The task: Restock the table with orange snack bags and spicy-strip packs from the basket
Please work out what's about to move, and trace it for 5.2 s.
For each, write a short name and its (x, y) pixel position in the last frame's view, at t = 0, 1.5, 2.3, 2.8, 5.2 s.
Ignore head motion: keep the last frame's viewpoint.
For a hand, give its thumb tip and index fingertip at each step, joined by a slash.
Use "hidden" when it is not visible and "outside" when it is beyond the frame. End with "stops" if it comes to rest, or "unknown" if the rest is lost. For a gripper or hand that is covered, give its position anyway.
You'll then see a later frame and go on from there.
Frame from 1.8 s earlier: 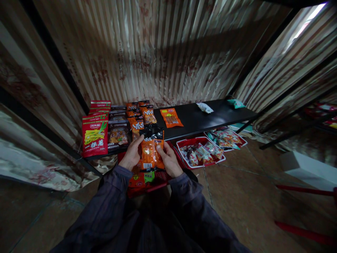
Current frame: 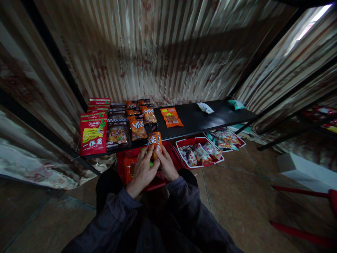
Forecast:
orange and black snack bag: (155, 144) (152, 142) (158, 140) (159, 136) (154, 123)
left hand: (159, 160)/(157, 147) (149, 157)/(146, 148) (151, 152)/(150, 147) (152, 150)/(149, 141) (155, 138)/(152, 127)
right hand: (158, 149)/(154, 143) (157, 155)/(158, 144) (163, 153)/(164, 142) (165, 147)/(165, 139) (160, 132)/(159, 124)

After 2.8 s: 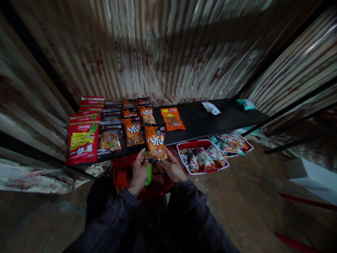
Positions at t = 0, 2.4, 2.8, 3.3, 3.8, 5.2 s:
orange and black snack bag: (156, 143) (152, 127) (152, 128) (151, 126) stops
left hand: (148, 160)/(145, 149) (153, 144)/(149, 132) (154, 145)/(151, 133) (154, 146)/(152, 134) (153, 146)/(151, 133) (152, 124)/(143, 123)
right hand: (162, 159)/(163, 147) (158, 136)/(158, 128) (160, 137)/(160, 130) (159, 133)/(162, 125) (156, 130)/(156, 124) (155, 117)/(156, 116)

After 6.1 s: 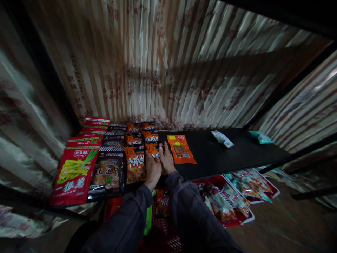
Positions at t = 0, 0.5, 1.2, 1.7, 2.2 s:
left hand: (155, 157)/(147, 152) (162, 175)/(158, 158) (154, 196)/(159, 176) stops
right hand: (161, 147)/(164, 142) (152, 150)/(153, 142) (151, 151)/(151, 143) (150, 151)/(151, 143) (156, 155)/(156, 146)

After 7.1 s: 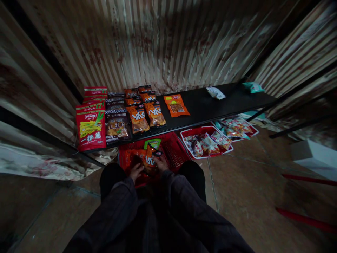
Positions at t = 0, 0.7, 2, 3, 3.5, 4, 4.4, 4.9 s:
orange and black snack bag: (150, 160) (142, 164) (147, 168) (151, 167) (154, 165) (155, 162) stops
left hand: (145, 165)/(143, 163) (142, 163)/(141, 164) (142, 156)/(142, 157) (142, 150)/(141, 152) (142, 148)/(143, 148) (146, 152)/(147, 152) (144, 151)/(146, 152) (146, 148)/(147, 151)
right hand: (152, 156)/(153, 155) (145, 165)/(145, 164) (152, 154)/(153, 155) (157, 147)/(157, 150) (160, 143)/(160, 145) (161, 139)/(160, 142) (159, 138)/(158, 141) (160, 137)/(158, 142)

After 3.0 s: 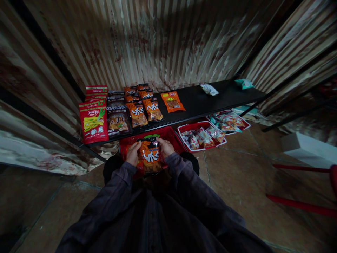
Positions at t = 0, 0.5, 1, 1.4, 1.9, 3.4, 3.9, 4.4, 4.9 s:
orange and black snack bag: (151, 156) (153, 153) (153, 151) (152, 150) (152, 149) (141, 133) stops
left hand: (142, 141)/(141, 143) (142, 138)/(143, 139) (145, 141)/(147, 142) (144, 140)/(146, 142) (145, 138)/(146, 142) (142, 139)/(141, 138) stops
right hand: (156, 138)/(155, 141) (157, 134)/(158, 136) (158, 131)/(158, 134) (157, 130)/(156, 133) (157, 129)/(156, 134) (154, 140)/(155, 138) (150, 148)/(153, 142) (151, 148)/(153, 142) (149, 148)/(153, 145)

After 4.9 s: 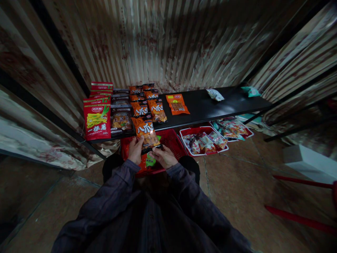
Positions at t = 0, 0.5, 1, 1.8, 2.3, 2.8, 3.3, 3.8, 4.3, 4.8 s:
orange and black snack bag: (146, 133) (148, 132) (149, 130) (148, 131) (145, 135) (149, 140) stops
left hand: (144, 135)/(143, 135) (146, 134)/(145, 135) (143, 133)/(136, 129) (141, 125)/(143, 124) (137, 126)/(142, 125) (136, 125)/(137, 125) (139, 128)/(136, 126) (138, 127)/(133, 127) stops
right hand: (152, 149)/(156, 146) (153, 149)/(157, 145) (154, 147)/(158, 139) (158, 154)/(150, 143) (161, 146)/(161, 144) (165, 147)/(167, 146) (169, 147)/(172, 146) (172, 144)/(173, 146) (169, 145)/(171, 145) (162, 152)/(165, 149)

